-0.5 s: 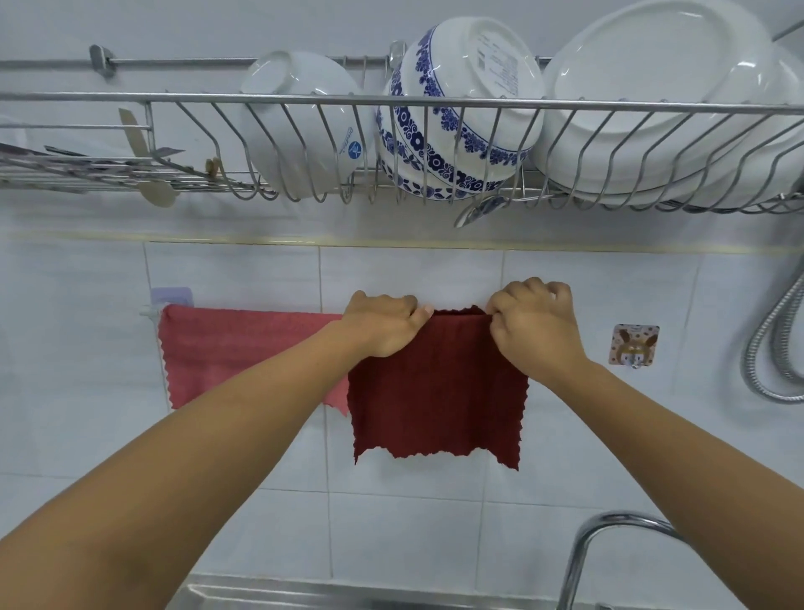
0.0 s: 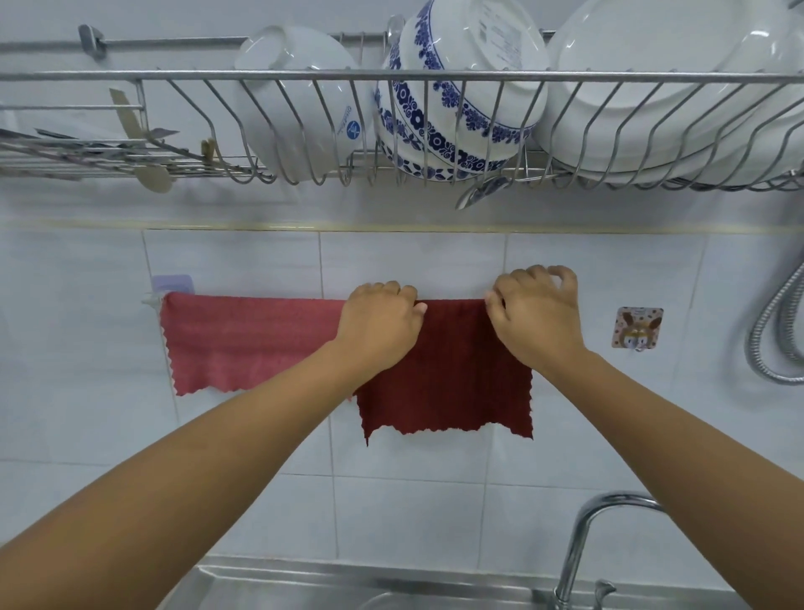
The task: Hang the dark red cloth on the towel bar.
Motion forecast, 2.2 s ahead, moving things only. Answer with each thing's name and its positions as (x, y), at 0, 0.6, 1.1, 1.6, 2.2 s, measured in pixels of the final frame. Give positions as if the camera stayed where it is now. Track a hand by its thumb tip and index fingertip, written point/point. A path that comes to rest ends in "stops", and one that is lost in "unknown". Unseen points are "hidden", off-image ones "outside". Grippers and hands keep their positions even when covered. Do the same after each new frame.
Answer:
left hand: (420, 298)/(406, 294) (405, 323)/(395, 298) (394, 310)/(380, 289) (398, 315)/(382, 285) (387, 339)/(372, 293)
right hand: (493, 291)/(502, 301) (493, 306)/(503, 298) (493, 303)/(511, 294) (492, 318)/(502, 284) (487, 323)/(511, 287)

